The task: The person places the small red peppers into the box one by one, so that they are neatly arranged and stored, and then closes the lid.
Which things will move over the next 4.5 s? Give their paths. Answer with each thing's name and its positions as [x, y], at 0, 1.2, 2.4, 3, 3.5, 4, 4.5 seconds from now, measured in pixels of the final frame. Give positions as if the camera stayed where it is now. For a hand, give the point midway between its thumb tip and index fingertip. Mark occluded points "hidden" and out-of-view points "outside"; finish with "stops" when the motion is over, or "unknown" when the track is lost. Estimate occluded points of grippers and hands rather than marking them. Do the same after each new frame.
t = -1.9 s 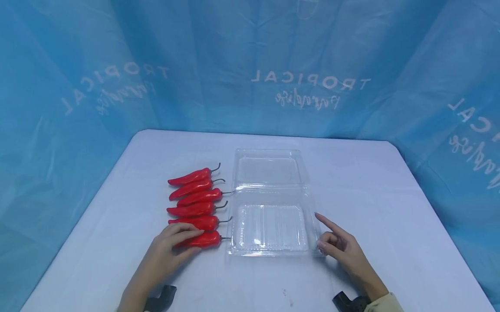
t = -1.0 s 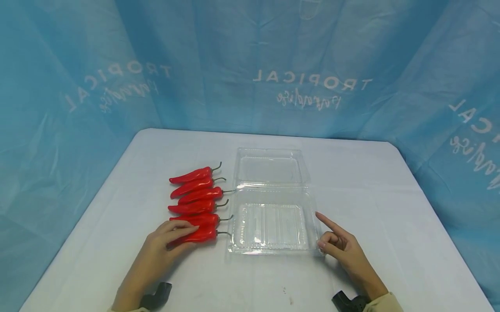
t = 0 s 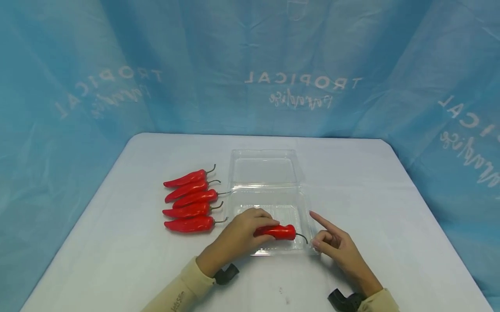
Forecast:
red chili pepper: [276, 232] [263, 232] stops
red chili pepper: [191, 224] [192, 224] [167, 217] [268, 209] [268, 220] [266, 229] [265, 227]
left hand: [269, 231] [173, 221] [153, 218] [247, 207] [251, 222] [248, 235] [222, 208]

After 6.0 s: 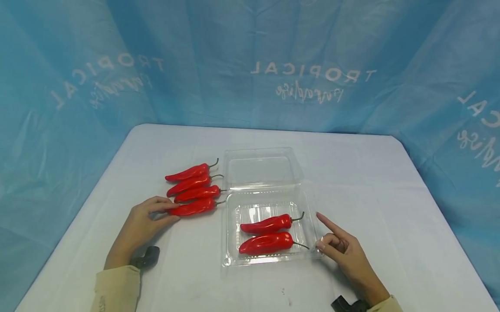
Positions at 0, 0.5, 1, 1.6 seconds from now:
red chili pepper: [194, 208] [195, 208] [193, 205] [201, 189]
left hand: [174, 211] [175, 211] [172, 209] [177, 195]

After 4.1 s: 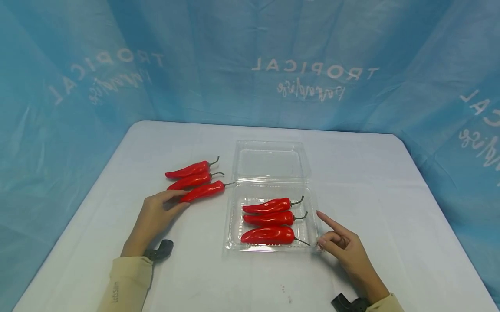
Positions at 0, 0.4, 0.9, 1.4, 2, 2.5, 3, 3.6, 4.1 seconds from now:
red chili pepper: [204, 191] [204, 190] [197, 185] [192, 179] [224, 182] [254, 188] [267, 196] [272, 194] [267, 194]
left hand: [183, 199] [183, 197] [174, 193] [167, 186] [200, 188] [229, 193] [243, 199] [248, 195] [238, 188]

